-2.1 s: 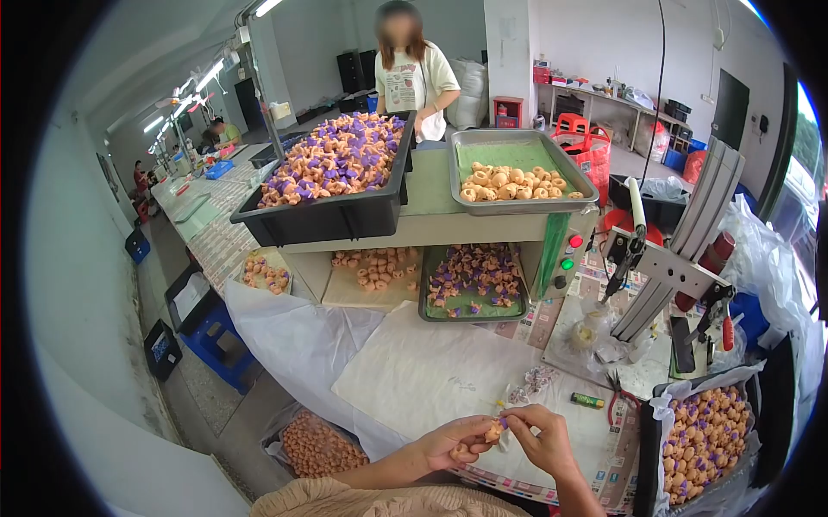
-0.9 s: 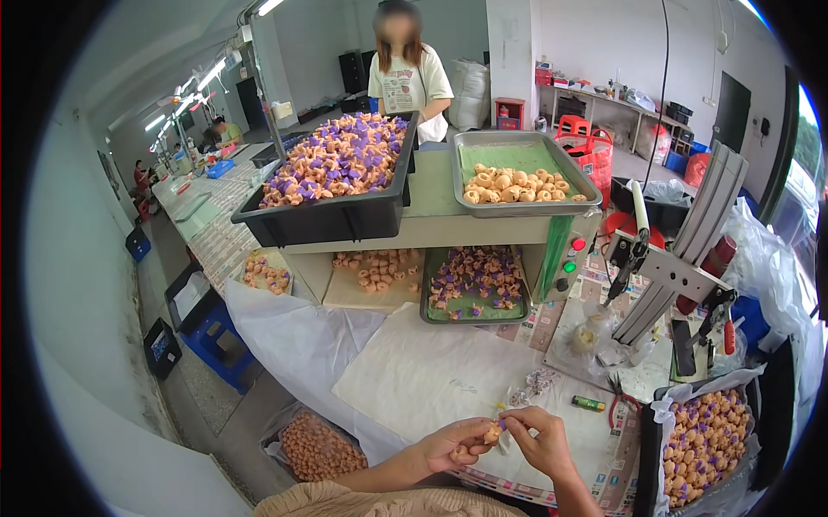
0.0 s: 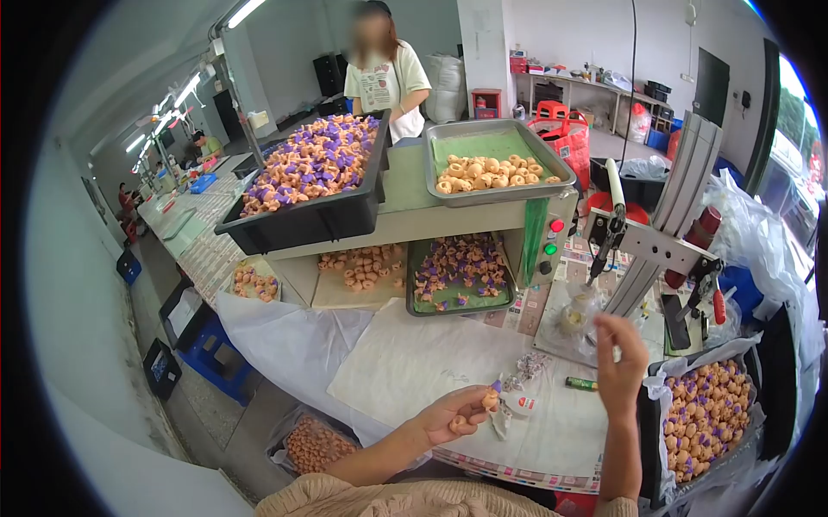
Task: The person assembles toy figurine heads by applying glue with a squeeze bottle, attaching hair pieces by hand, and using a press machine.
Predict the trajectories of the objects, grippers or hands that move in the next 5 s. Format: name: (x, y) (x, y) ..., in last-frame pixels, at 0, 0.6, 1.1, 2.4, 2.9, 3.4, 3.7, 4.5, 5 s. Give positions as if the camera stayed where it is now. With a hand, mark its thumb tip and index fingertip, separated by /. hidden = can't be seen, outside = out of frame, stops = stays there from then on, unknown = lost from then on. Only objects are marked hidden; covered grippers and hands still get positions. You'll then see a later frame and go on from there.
peach toy figurine with purple piece: (492, 397) (521, 365) (548, 331) (574, 314) (572, 315) hidden hidden hidden hidden
peach toy head: (459, 424) (489, 392) (525, 356) hidden hidden hidden (521, 347) (468, 385) (473, 385)
white press lever handle: (615, 184) (615, 184) (615, 184) (615, 184) (644, 147) (616, 296) (605, 303) stops
left hand: (485, 393)/(493, 397) (516, 362)/(525, 367) (546, 328)/(550, 335) (579, 319)/(569, 312) (575, 319)/(567, 314) (559, 325)/(558, 312) (527, 330)/(529, 327) (462, 379)/(473, 374) (465, 385)/(473, 376)
right hand: (598, 333)/(595, 322) (638, 300)/(637, 285) (650, 397)/(648, 386) (641, 254)/(649, 233) (619, 186)/(632, 164) (593, 311)/(593, 300) (583, 345)/(598, 323) (523, 412)/(538, 396) (515, 417)/(531, 401)

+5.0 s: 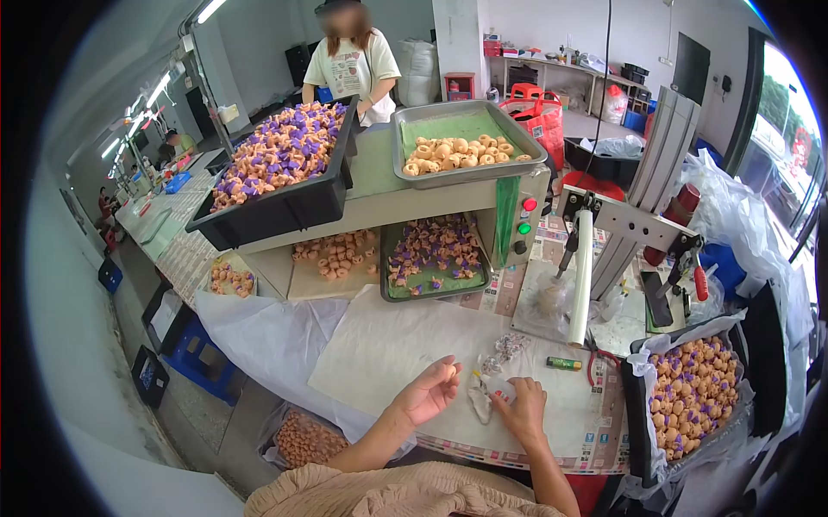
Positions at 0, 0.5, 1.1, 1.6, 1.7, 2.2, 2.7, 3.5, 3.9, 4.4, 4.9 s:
peach toy head: (452, 370) (459, 371) (473, 369) (479, 367) stops
white glue squeeze bottle with yellow tip: (502, 389) (532, 372) (537, 381) (530, 389) stops
left hand: (443, 369)/(451, 360) (448, 368)/(458, 358) (463, 366)/(473, 357) (465, 363)/(482, 357) (464, 363)/(482, 358) (466, 363)/(486, 362) (467, 362)/(489, 366) (467, 362)/(490, 367) (468, 363)/(487, 364) stops
right hand: (496, 399)/(511, 383) (523, 379)/(530, 372) (526, 385)/(536, 376) (517, 394)/(532, 382) stops

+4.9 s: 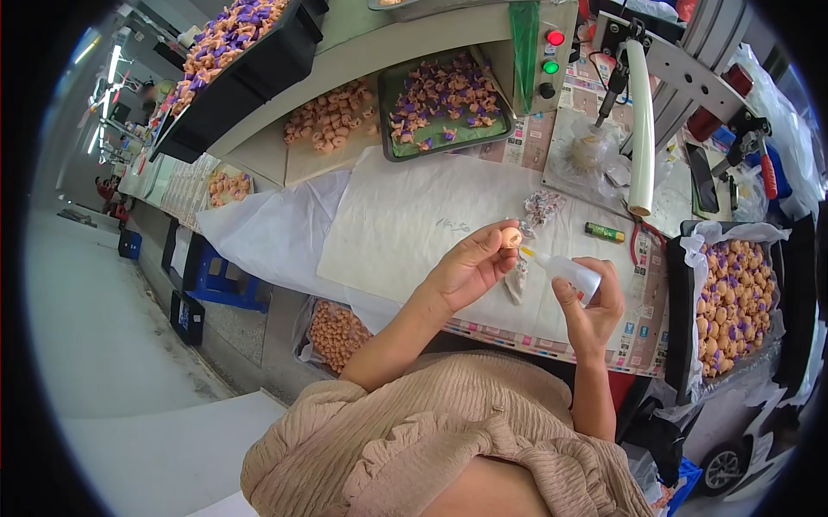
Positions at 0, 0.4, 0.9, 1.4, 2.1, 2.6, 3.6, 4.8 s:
peach toy head: (510, 237) (511, 238) (510, 237) (507, 238) (477, 238) (454, 243) (390, 254) (498, 237)
small purple and peach toy piece: hidden hidden hidden hidden hidden hidden (441, 129) (516, 240)
white glue squeeze bottle with yellow tip: (572, 273) (571, 274) (572, 273) (574, 271) (543, 242) (546, 232) hidden hidden
left hand: (493, 232)/(515, 223) (494, 232)/(515, 224) (493, 232)/(514, 224) (489, 232)/(512, 224) (457, 233)/(485, 231) (434, 239)/(460, 235) (373, 258)/(393, 243) (484, 230)/(504, 228)
right hand: (557, 278)/(574, 265) (556, 278)/(574, 265) (558, 277)/(577, 264) (559, 275)/(577, 262) (537, 250)/(552, 239) (540, 242)/(550, 222) (443, 132)/(445, 123) (521, 254)/(518, 229)

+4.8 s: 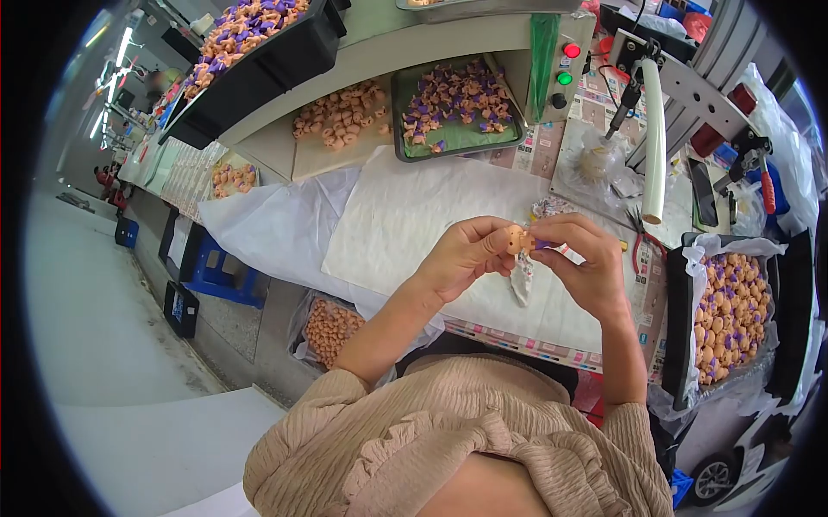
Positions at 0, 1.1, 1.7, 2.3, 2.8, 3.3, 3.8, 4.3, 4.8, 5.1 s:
peach toy figurine with purple piece: hidden hidden (617, 151) (601, 157) (749, 298) hidden hidden hidden hidden hidden
peach toy head: (514, 239) (503, 243) (474, 251) (492, 249) (489, 228) (594, 161) (598, 162) (597, 162) hidden hidden
small purple and peach toy piece: (533, 243) (519, 237) (484, 240) (500, 239) (493, 214) (595, 152) (591, 156) (590, 156) hidden hidden
white press lever handle: (656, 140) (656, 140) outside (646, 14) (646, 14) (646, 14) (646, 14) (646, 14) (678, 124) (654, 139)
left hand: (501, 232)/(519, 231) (496, 238)/(508, 237) (463, 247)/(476, 245) (475, 243)/(492, 244) (480, 224)/(493, 219) (600, 166)/(598, 163) (604, 164)/(588, 159) (603, 165)/(592, 155) (591, 165)/(586, 150) (542, 182)/(545, 161)
right hand: (537, 256)/(536, 232) (556, 244)/(557, 207) (679, 31)/(682, 8) (594, 164)/(601, 154) (737, 301)/(745, 294) (716, 326)/(724, 315) (682, 314)/(687, 304) (689, 86)/(706, 68) (656, 115)/(660, 84) (622, 236)/(650, 201)

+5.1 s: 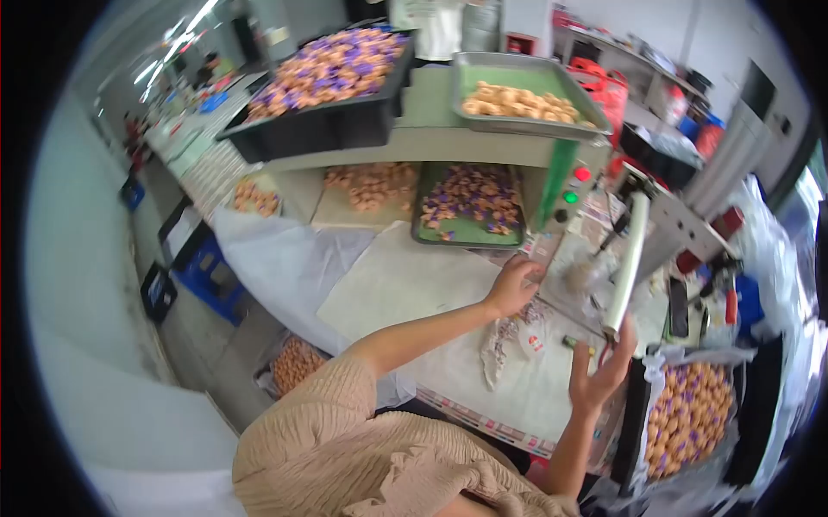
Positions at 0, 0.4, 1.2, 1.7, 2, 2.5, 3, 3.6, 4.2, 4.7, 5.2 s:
left hand: (531, 286)/(537, 268) (383, 222)/(370, 199) (357, 187)/(350, 182) (403, 162)/(403, 165) (421, 158)/(420, 160) (378, 165)/(372, 159) (378, 170)/(372, 162) (361, 194)/(357, 185) (360, 203)/(350, 192) (361, 205)/(348, 195) (368, 213)/(362, 199)
right hand: (585, 340)/(613, 314) (522, 403)/(528, 386) (422, 370)/(416, 357) (421, 364)/(417, 353) (422, 363)/(417, 352) (422, 364)/(417, 352) (422, 364)/(416, 353) (424, 369)/(420, 358) (425, 370)/(421, 358) unknown

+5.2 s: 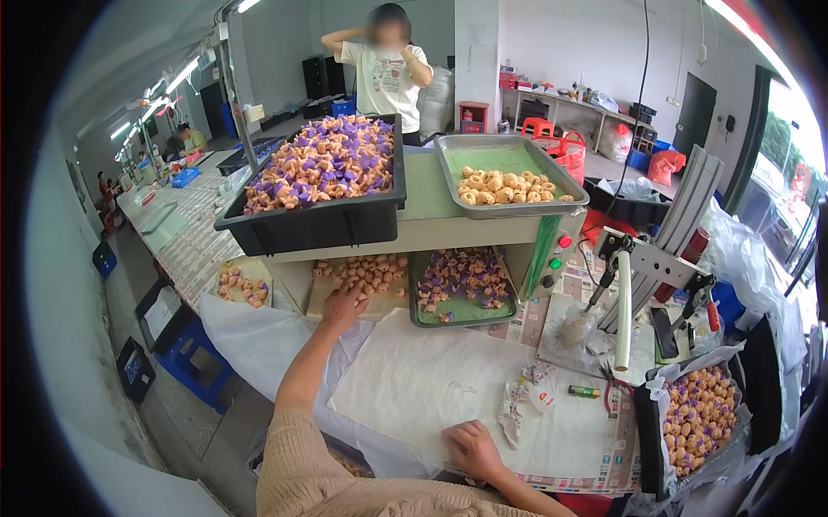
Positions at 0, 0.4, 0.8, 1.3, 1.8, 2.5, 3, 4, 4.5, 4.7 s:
white glue squeeze bottle with yellow tip: (541, 397) (541, 397) (541, 397) (541, 397) (541, 397) (542, 397) (555, 423) (546, 443) stops
handful of peach toy heads: hidden (349, 287) (355, 293) (405, 363) (444, 432) (475, 454) (486, 431) (496, 435) stops
left hand: (366, 302)/(358, 288) (360, 282)/(352, 276) (344, 273)/(350, 281) (388, 337)/(403, 349) (434, 409)/(456, 410) (472, 437)/(489, 430) (484, 417)/(499, 410) (502, 426)/(510, 417) stops
right hand: (452, 442)/(448, 433) (453, 443)/(448, 433) (453, 442)/(450, 434) (456, 442)/(452, 435) (506, 450)/(506, 442) (540, 405)/(552, 391) (545, 430)/(555, 418) (532, 445)/(548, 434) stops

